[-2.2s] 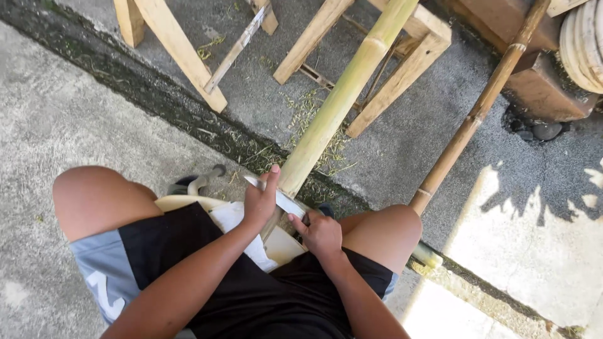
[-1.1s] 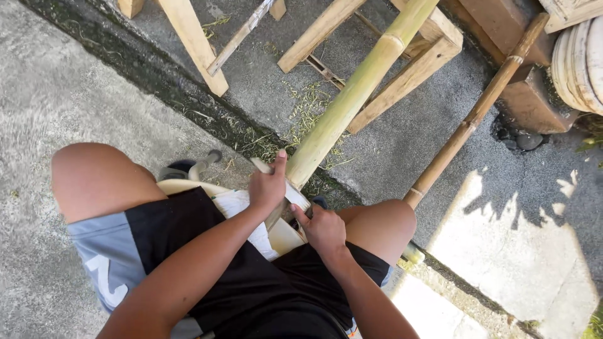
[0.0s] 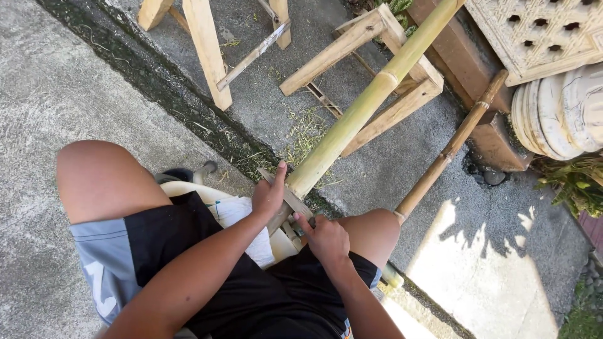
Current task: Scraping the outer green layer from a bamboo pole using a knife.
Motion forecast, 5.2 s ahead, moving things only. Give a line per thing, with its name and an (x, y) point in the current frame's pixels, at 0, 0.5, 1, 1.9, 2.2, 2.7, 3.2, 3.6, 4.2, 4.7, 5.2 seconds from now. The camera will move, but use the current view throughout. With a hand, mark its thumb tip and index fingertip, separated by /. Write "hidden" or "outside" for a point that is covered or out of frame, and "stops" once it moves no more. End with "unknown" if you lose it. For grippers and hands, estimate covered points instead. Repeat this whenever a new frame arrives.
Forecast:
steel knife with dark handle: (295, 202) (298, 201) (299, 203) (295, 199) (292, 206) (303, 189) (292, 202) (293, 200) (297, 200) (300, 187) (292, 223)
pale green bamboo pole: (369, 102) (372, 101) (374, 101) (370, 98) (369, 101) (375, 102) (372, 105) (372, 102) (376, 106) (372, 109) (351, 146)
left hand: (284, 164)/(282, 196) (288, 156)/(283, 187) (287, 163)/(288, 192) (283, 160)/(283, 195) (281, 165)/(280, 194) (288, 149)/(292, 177) (272, 162)/(280, 188) (273, 162)/(273, 191) (278, 164)/(277, 192) (282, 158)/(284, 176) (305, 197)/(295, 188)
right hand: (296, 217)/(318, 234) (296, 215)/(316, 231) (298, 217)/(319, 237) (296, 214)/(314, 231) (291, 219)/(313, 236) (302, 202)/(323, 217) (291, 214)/(314, 227) (292, 213)/(316, 228) (295, 211)/(322, 223) (298, 200)/(322, 213) (287, 230)/(293, 239)

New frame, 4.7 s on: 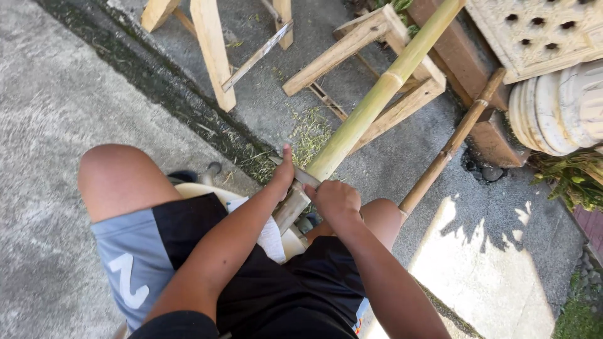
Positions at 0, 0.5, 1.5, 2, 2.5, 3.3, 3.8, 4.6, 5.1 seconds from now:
steel knife with dark handle: (305, 177) (297, 212) (294, 209) (296, 209) (295, 209) (291, 210) (318, 186) (314, 267) (320, 280)
pale green bamboo pole: (376, 99) (366, 137) (377, 151) (378, 151) (372, 158) (377, 155) (373, 156) (357, 154) (357, 154)
left hand: (286, 149)/(289, 168) (310, 185)/(300, 178) (313, 185)/(295, 171) (312, 172)/(303, 174) (309, 169)/(299, 168) (306, 180)/(296, 171) (318, 174)/(292, 158) (307, 247)/(305, 256) (317, 240)/(303, 255)
right hand: (303, 189)/(327, 202) (293, 219)/(299, 229) (284, 215)/(288, 227) (284, 215)/(284, 227) (283, 212)/(286, 222) (282, 215)/(288, 226) (316, 195)/(301, 210) (320, 305)/(315, 308) (336, 287)/(321, 307)

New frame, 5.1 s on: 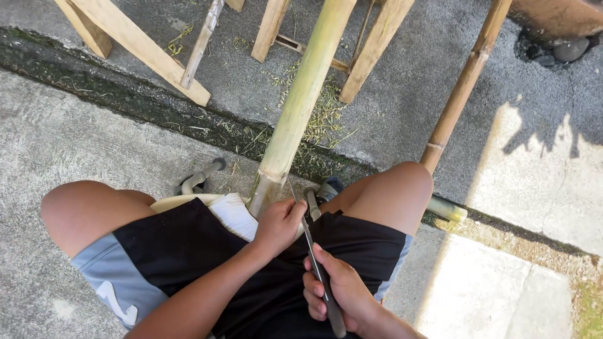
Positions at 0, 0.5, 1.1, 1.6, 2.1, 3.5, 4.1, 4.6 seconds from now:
steel knife with dark handle: (310, 240) (335, 196) (330, 198) (271, 215) (261, 225) (253, 217) stops
pale green bamboo pole: (302, 99) (306, 84) (325, 82) (305, 92) (297, 94) (296, 95) stops
left hand: (303, 201)/(298, 218) (290, 183)/(265, 146) (301, 188)/(300, 165) (284, 177)/(294, 155) (280, 170)/(293, 154) (280, 162)/(293, 154) stops
right hand: (319, 245)/(308, 268) (333, 202)/(327, 218) (318, 210)/(308, 220) (249, 232)/(243, 240) (248, 242)/(238, 248) (237, 229)/(222, 235) (243, 231)/(226, 234) (244, 229)/(229, 232)

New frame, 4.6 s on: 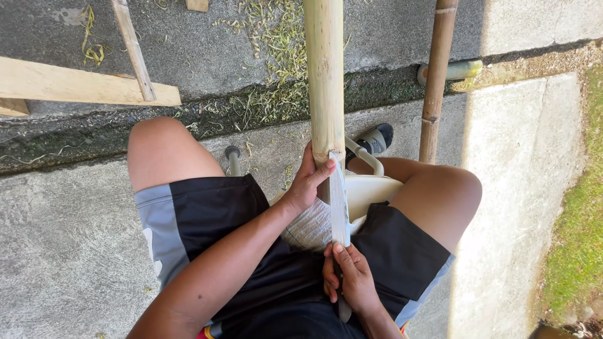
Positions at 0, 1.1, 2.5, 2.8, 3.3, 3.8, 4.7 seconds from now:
steel knife with dark handle: (339, 226) (346, 227) (345, 225) (346, 224) (366, 207) (372, 189) (369, 185)
pale green bamboo pole: (326, 92) (326, 84) (327, 81) (326, 80) (326, 80) (326, 77) (321, 83)
right hand: (341, 244)/(327, 253) (346, 249)/(333, 260) (345, 249)/(333, 260) (348, 249)/(335, 259) (378, 224)/(377, 252) (384, 197)/(398, 232) (380, 190)/(394, 223)

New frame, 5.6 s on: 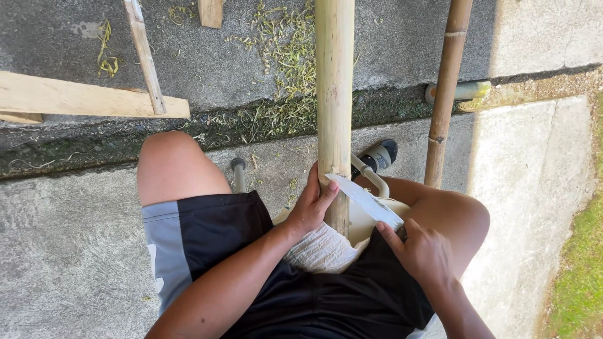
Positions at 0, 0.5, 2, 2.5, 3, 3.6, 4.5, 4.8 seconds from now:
steel knife with dark handle: (377, 209) (372, 199) (356, 193) (351, 181) (353, 158) (344, 174) (340, 185) (333, 175)
pale green bamboo pole: (334, 104) (332, 104) (332, 102) (333, 100) (330, 95) (328, 94) (320, 82) (313, 79)
left hand: (335, 182)/(330, 157) (330, 172)/(329, 160) (320, 176)/(317, 144) (331, 176)/(319, 143) (305, 164)/(317, 144) (329, 170)/(317, 137) (312, 175)/(305, 142) (300, 161)/(297, 140)
right hand: (379, 226)/(408, 245) (374, 215)/(404, 232) (359, 210)/(390, 218) (357, 196)/(386, 199) (355, 174)/(381, 187) (348, 189)/(379, 190) (343, 203)/(372, 209) (341, 193)/(368, 202)

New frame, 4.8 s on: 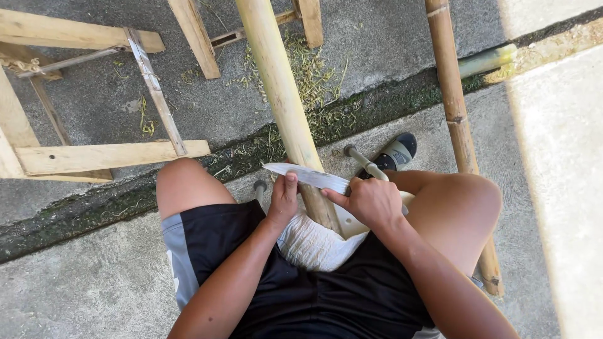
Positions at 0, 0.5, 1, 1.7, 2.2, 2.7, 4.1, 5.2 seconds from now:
steel knife with dark handle: (323, 181) (318, 183) (316, 172) (323, 155) (325, 149) (373, 144) (341, 253) (339, 211)
pale green bamboo pole: (286, 105) (277, 93) (284, 92) (286, 88) (284, 84) (288, 80) (289, 94) (294, 90)
left hand: (290, 175)/(294, 159) (253, 170)/(292, 154) (262, 134)/(290, 137) (270, 117)/(295, 121) (275, 113)/(297, 118) (277, 112)/(290, 119) (278, 193)/(309, 182) (282, 158)/(311, 162)
right hand: (325, 195)/(361, 199) (316, 206)/(355, 202) (313, 188)/(353, 196) (318, 174)/(355, 183) (321, 167)/(353, 180) (367, 168)/(375, 177) (347, 281)/(347, 289) (340, 228)/(373, 242)

